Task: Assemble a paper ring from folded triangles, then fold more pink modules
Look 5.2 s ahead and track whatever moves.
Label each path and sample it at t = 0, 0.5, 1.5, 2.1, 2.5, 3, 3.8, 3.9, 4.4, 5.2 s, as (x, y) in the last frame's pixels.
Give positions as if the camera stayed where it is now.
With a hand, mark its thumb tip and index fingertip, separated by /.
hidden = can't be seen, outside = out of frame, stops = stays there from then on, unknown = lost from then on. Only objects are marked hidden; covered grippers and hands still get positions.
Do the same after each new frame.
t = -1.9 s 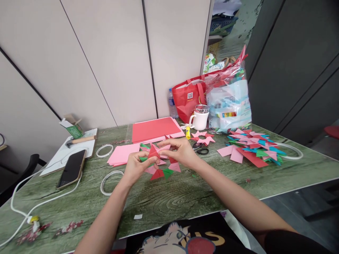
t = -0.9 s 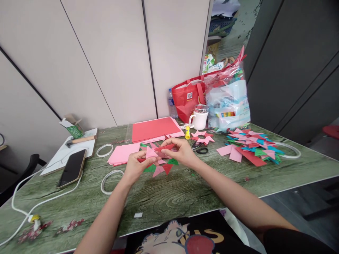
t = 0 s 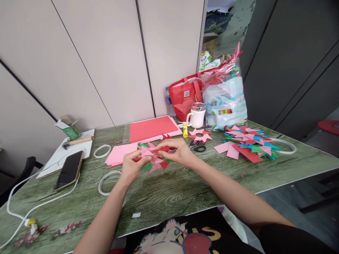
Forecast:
pink, red and green paper ring: (155, 157) (155, 157) (153, 155) (154, 156) (157, 159) (159, 162) (162, 163) (162, 163) (163, 165) (165, 168)
left hand: (152, 157)/(153, 159) (152, 157)/(153, 158) (150, 155)/(151, 152) (152, 156)/(153, 157) (154, 157)/(154, 160) (153, 157)/(156, 160) (155, 157)/(158, 160) (155, 157)/(158, 161) (158, 160)/(158, 168) (159, 160)/(160, 169)
right hand: (160, 152)/(155, 151) (160, 152)/(154, 151) (160, 153)/(153, 152) (159, 154)/(154, 152) (158, 155)/(155, 143) (158, 149)/(165, 150) (158, 149)/(165, 151) (158, 150)/(164, 151) (158, 153)/(159, 153) (156, 153)/(159, 154)

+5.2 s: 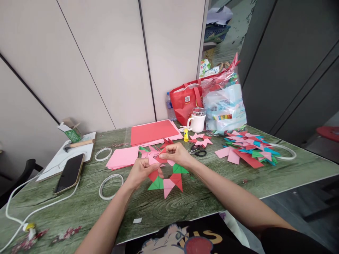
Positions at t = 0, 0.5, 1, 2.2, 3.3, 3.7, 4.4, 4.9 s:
pink, red and green paper ring: (167, 172) (165, 172) (165, 173) (159, 173) (158, 173) (159, 174) (157, 170) (158, 171)
left hand: (161, 164)/(162, 173) (161, 164)/(163, 167) (161, 168)/(163, 178) (154, 157)/(151, 171) (152, 156)/(154, 168) (155, 160)/(154, 168) (154, 160)/(153, 159) (155, 161)/(156, 163)

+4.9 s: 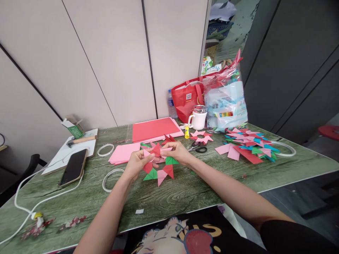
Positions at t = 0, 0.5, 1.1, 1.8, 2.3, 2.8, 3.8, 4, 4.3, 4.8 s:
pink, red and green paper ring: (159, 164) (157, 157) (154, 146) (154, 143) (153, 143) (154, 142) (150, 148) (151, 145) (194, 124) (207, 141)
left hand: (157, 155)/(157, 158) (154, 153)/(156, 156) (154, 154)/(151, 152) (152, 152)/(149, 150) (151, 152)/(149, 147) (150, 150)/(148, 150) (144, 145)/(146, 149) (142, 144)/(146, 148) (145, 146)/(148, 147) (154, 157)/(150, 148)
right hand: (161, 154)/(161, 151) (162, 149)/(163, 149) (163, 149)/(162, 147) (160, 154)/(155, 147) (161, 153)/(156, 148) (161, 152)/(159, 149) (158, 158)/(156, 160) (158, 155)/(158, 161) (184, 131)/(182, 132) (174, 142)/(173, 140)

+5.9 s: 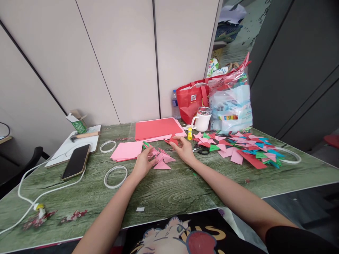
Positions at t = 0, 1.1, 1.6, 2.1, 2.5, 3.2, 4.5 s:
folded pink paper triangle: (162, 166) (154, 149) (157, 151) (158, 149) (158, 151) (157, 150) (154, 152)
left hand: (157, 159)/(155, 148) (156, 150)/(153, 152) (163, 155)/(163, 158) (163, 158)/(162, 148) (161, 154)/(156, 159) (160, 151)/(156, 153) (157, 149)/(157, 152)
right hand: (172, 143)/(173, 139) (166, 154)/(163, 145) (163, 154)/(162, 144) (162, 150)/(162, 149) (159, 154)/(160, 152) (162, 152)/(163, 152) (167, 150)/(167, 146)

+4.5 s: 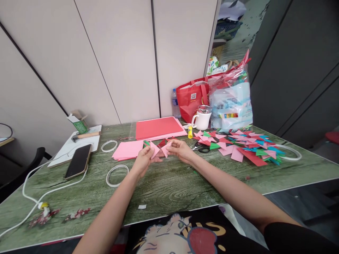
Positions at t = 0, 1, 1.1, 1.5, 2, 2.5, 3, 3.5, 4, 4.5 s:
folded pink paper triangle: (166, 149) (162, 149) (162, 152) (170, 141) (169, 146) (169, 147) (169, 148) stops
right hand: (167, 149)/(167, 144) (162, 156)/(162, 147) (162, 156)/(161, 151) (167, 144)/(169, 141) (164, 149)/(166, 146) (165, 149)/(167, 148) (165, 149)/(166, 149) stops

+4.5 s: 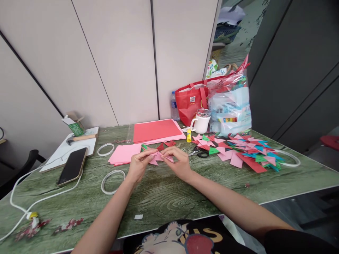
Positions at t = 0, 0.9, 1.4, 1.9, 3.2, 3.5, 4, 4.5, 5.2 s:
folded pink paper triangle: (154, 155) (154, 155) (155, 155) (156, 157) (157, 158) (157, 159) (158, 160) (158, 160) (153, 164)
folded pink paper triangle: (167, 158) (168, 158) (169, 159) (168, 154) (165, 155) (166, 156) (166, 156) (165, 157) (159, 157)
left hand: (155, 157)/(156, 153) (155, 157)/(155, 151) (156, 157)/(155, 150) (158, 158)/(160, 158) (163, 165)/(164, 164) (164, 165)/(166, 165) (164, 166)/(166, 167) (165, 168)/(167, 169) (160, 159)/(160, 162)

